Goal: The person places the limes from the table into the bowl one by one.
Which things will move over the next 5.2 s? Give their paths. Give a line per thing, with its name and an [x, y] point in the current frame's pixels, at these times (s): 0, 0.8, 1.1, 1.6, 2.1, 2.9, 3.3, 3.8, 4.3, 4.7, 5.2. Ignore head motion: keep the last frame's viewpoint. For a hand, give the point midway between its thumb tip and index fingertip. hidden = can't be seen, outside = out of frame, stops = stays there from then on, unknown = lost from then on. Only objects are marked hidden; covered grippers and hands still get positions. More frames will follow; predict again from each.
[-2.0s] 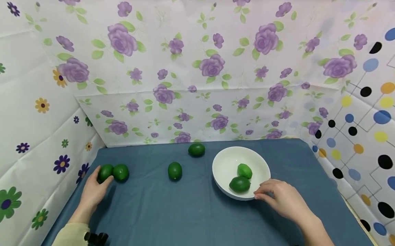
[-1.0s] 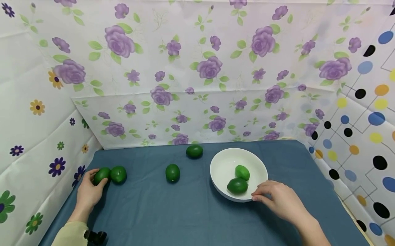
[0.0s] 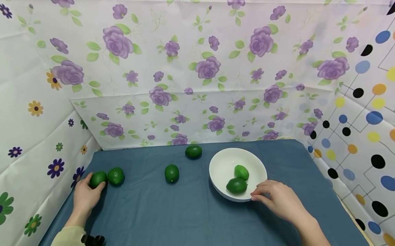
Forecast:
dark green lime: [98, 180] [94, 180] [93, 181] [91, 182] [93, 181] [99, 177] [103, 174] [108, 173] [111, 172] [118, 172] [124, 171]
left hand: [97, 174] [93, 175] [92, 176] [90, 176] [91, 176] [97, 172] [101, 169] [106, 167] [110, 167] [117, 167] [122, 167]

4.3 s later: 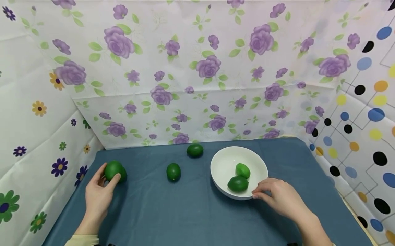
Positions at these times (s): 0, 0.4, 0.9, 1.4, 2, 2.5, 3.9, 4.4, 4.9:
dark green lime: [114, 171] [120, 170] [126, 169] [141, 168] [169, 172] [181, 173] [218, 174] [227, 176] [227, 177]
left hand: [112, 166] [119, 166] [125, 166] [141, 164] [168, 168] [181, 169] [219, 170] [227, 173] [228, 175]

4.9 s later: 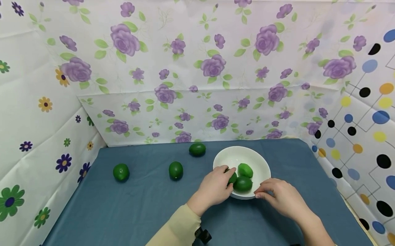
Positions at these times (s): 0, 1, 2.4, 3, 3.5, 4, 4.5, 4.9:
left hand: [231, 175] [235, 175] [233, 174] [223, 174] [208, 172] [187, 174] [167, 175] [156, 174]

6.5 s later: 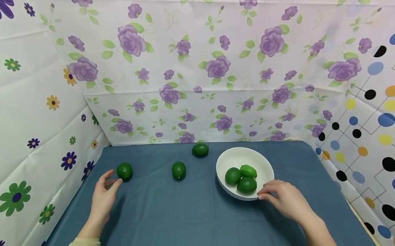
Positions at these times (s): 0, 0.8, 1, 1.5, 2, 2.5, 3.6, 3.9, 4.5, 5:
dark green lime: [125, 172] [125, 172] [125, 172] [125, 172] [131, 173] [133, 173] [134, 173] [134, 173] [138, 170] [157, 170]
left hand: [116, 172] [122, 165] [123, 164] [126, 165] [133, 167] [135, 168] [137, 168] [136, 168] [138, 165] [157, 166]

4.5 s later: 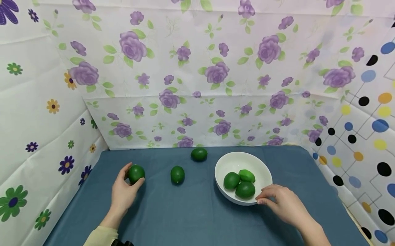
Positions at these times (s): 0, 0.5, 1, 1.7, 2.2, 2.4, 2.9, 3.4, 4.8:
dark green lime: [136, 174] [156, 174] [175, 175] [194, 175] [211, 177] [215, 177] [221, 180] [226, 181] [236, 187]
left hand: [136, 169] [156, 170] [174, 169] [194, 170] [211, 171] [215, 172] [222, 175] [226, 176] [237, 183]

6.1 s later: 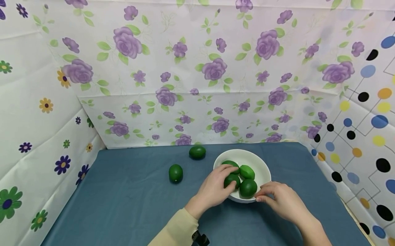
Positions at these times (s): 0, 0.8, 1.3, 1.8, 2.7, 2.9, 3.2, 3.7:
left hand: [234, 173] [203, 170] [188, 172] [178, 169] stops

